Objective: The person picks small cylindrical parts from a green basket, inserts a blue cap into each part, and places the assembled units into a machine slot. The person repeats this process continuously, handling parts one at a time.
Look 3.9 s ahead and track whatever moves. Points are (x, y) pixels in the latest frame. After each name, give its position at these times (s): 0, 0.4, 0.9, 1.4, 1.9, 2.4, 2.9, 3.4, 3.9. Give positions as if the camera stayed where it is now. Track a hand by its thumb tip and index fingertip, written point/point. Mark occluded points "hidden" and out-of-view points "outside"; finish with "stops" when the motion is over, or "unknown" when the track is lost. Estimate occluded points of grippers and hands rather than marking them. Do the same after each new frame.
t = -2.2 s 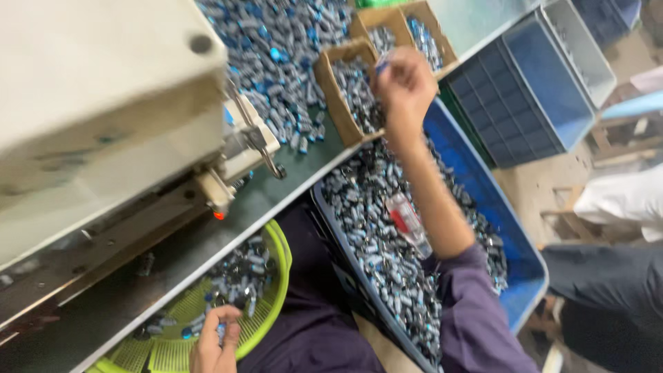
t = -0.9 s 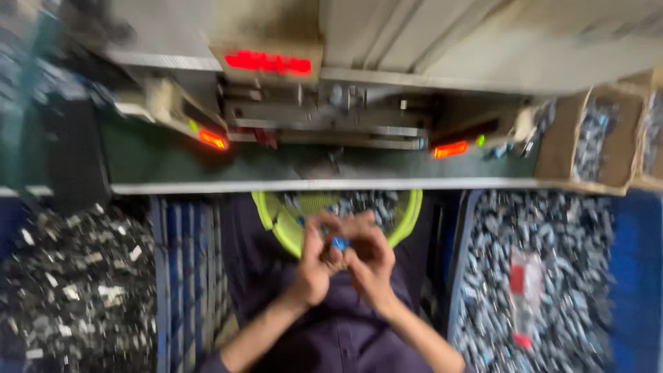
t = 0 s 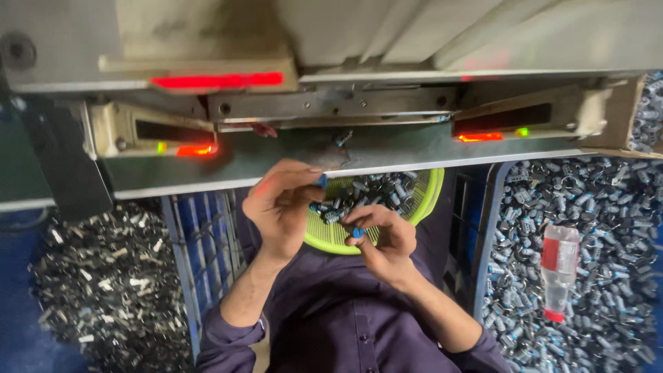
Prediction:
grey cylindrical part with blue cap: (321, 181) (291, 147) (326, 188) (342, 212) (357, 235) (336, 236) (342, 255) (342, 273) (344, 272)
grey cylindrical part with blue cap: (356, 233) (347, 238) (364, 223) (381, 223) (374, 234) (350, 242) (358, 253) (359, 269) (360, 266)
left hand: (309, 188)/(313, 178) (283, 146)/(282, 137) (317, 186)/(311, 184) (332, 206)/(339, 200) (233, 195)/(230, 184) (9, 132)/(13, 121) (250, 256)/(229, 249) (340, 286)/(332, 281) (347, 276)/(335, 282)
right hand: (351, 231)/(362, 224) (344, 235)/(354, 229) (357, 224)/(369, 216) (365, 225)/(383, 205) (350, 226)/(355, 218) (342, 230)/(342, 218) (341, 251)/(340, 241) (345, 263)/(338, 255) (345, 265)/(339, 261)

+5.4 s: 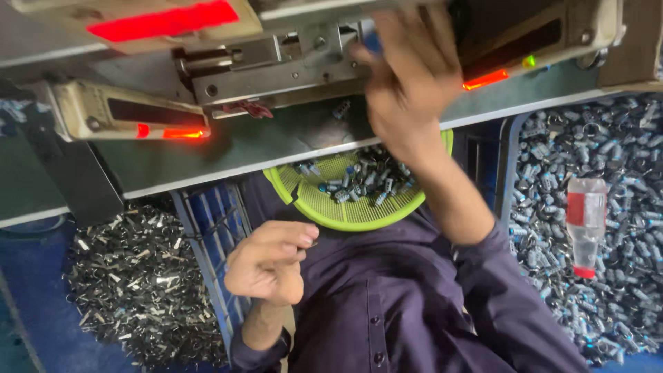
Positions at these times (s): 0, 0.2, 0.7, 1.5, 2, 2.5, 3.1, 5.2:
grey cylindrical part with blue cap: (371, 41) (362, 176) (362, 213) (356, 232) (358, 243) (356, 236) (352, 246) hidden
small piece of clear tape: hidden hidden (334, 218) (335, 242) (353, 246) (351, 237) (348, 249) hidden
left hand: (289, 242)/(286, 244) (297, 228)/(276, 222) (340, 230)/(324, 214) (326, 242)/(322, 235) (347, 250)/(344, 247) (345, 244)/(342, 240) (346, 254)/(336, 254) unknown
right hand: (373, 74)/(370, 36) (354, 168)/(346, 148) (341, 217)/(343, 198) (365, 233)/(347, 223) (365, 242)/(352, 232) (363, 236)/(352, 228) (360, 245)/(347, 235) (425, 90)/(414, 70)

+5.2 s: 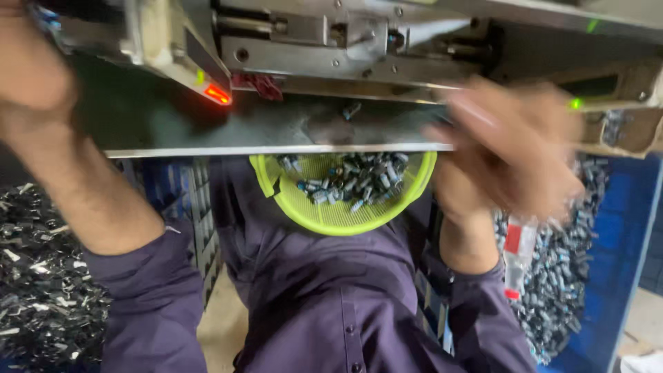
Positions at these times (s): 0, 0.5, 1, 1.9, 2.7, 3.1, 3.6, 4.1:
grey cylindrical part with blue cap: hidden hidden hidden (324, 202) (338, 204) (367, 157) (346, 60) (354, 39)
right hand: (437, 111)/(439, 88) (517, 222)/(530, 228) (348, 204)/(340, 181) (333, 215)/(341, 195) (338, 211)/(349, 196) (375, 155)/(396, 146) (385, 76)/(375, 68) (336, 201)/(338, 192)

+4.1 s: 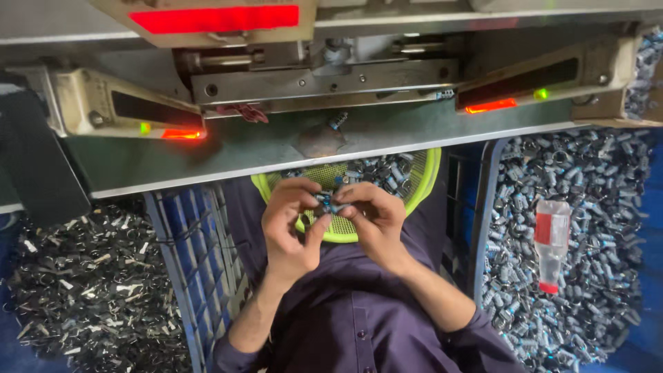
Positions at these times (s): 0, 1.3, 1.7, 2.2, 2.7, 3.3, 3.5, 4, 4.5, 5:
grey cylindrical part with blue cap: (334, 205) (322, 47) (321, 50) (321, 50) hidden hidden hidden hidden hidden hidden
grey cylindrical part with blue cap: hidden hidden hidden (352, 206) (365, 201) (335, 58) (333, 57) (329, 54) (325, 52) hidden
grey cylindrical part with blue cap: hidden hidden hidden hidden hidden hidden hidden (380, 196) (359, 211) (370, 184)
left hand: (328, 216)/(314, 206) (350, 193)/(353, 186) (350, 196)/(355, 189) (342, 216)/(348, 201) (341, 221)/(352, 208) (309, 225)/(327, 227) (311, 230)/(320, 235) (320, 228)/(321, 232) (351, 214)/(343, 207) (252, 265)/(267, 270)
right hand: (343, 209)/(343, 199) (351, 54)/(331, 49) (400, 159)/(403, 159) (365, 205)/(365, 197) (366, 208)/(379, 194) (362, 74)/(353, 67) unknown

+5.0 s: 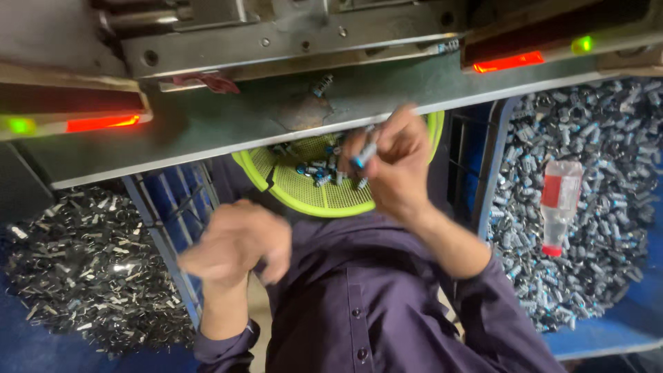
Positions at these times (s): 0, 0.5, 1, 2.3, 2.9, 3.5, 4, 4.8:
grey cylindrical part with blue cap: (364, 155) (326, 90) (278, 6) hidden hidden hidden hidden hidden
grey cylindrical part with blue cap: hidden hidden (339, 175) (368, 157) outside outside outside hidden
grey cylindrical part with blue cap: hidden hidden hidden hidden hidden (311, 190) (302, 228) (364, 140)
left hand: (237, 253)/(254, 257) (351, 172)/(339, 167) (324, 191)/(333, 183) (315, 196)/(317, 186) (322, 206)/(325, 216) (314, 196)/(304, 186) (299, 232)/(285, 225) (158, 259)/(230, 262)

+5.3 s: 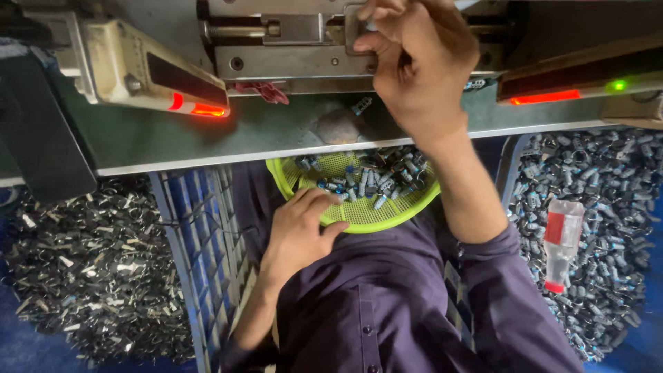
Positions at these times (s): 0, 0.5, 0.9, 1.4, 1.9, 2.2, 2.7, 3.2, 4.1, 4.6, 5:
grey cylindrical part with blue cap: hidden hidden hidden (348, 168) (338, 190) (343, 188) (357, 179) hidden hidden hidden hidden
grey cylindrical part with blue cap: hidden hidden hidden hidden hidden hidden hidden hidden (332, 190) (312, 183) (339, 151)
left hand: (345, 224)/(337, 204) (329, 169)/(327, 151) (328, 174)/(325, 151) (352, 189)/(351, 161) (339, 194)/(333, 164) (342, 196)/(337, 188) (333, 198)/(339, 193) (308, 183)/(317, 185) (280, 194)/(279, 185) (291, 190)/(285, 177) (296, 216)/(287, 194)
right hand: (383, 17)/(380, 17) (378, 179)/(368, 164) (368, 160)/(369, 142) (361, 204)/(357, 174) (348, 194)/(349, 186) (351, 193)/(359, 186) (353, 184)/(367, 178) (353, 45)/(346, 16) (333, 197)/(332, 183) (331, 188)/(343, 177) (341, 152)/(359, 138)

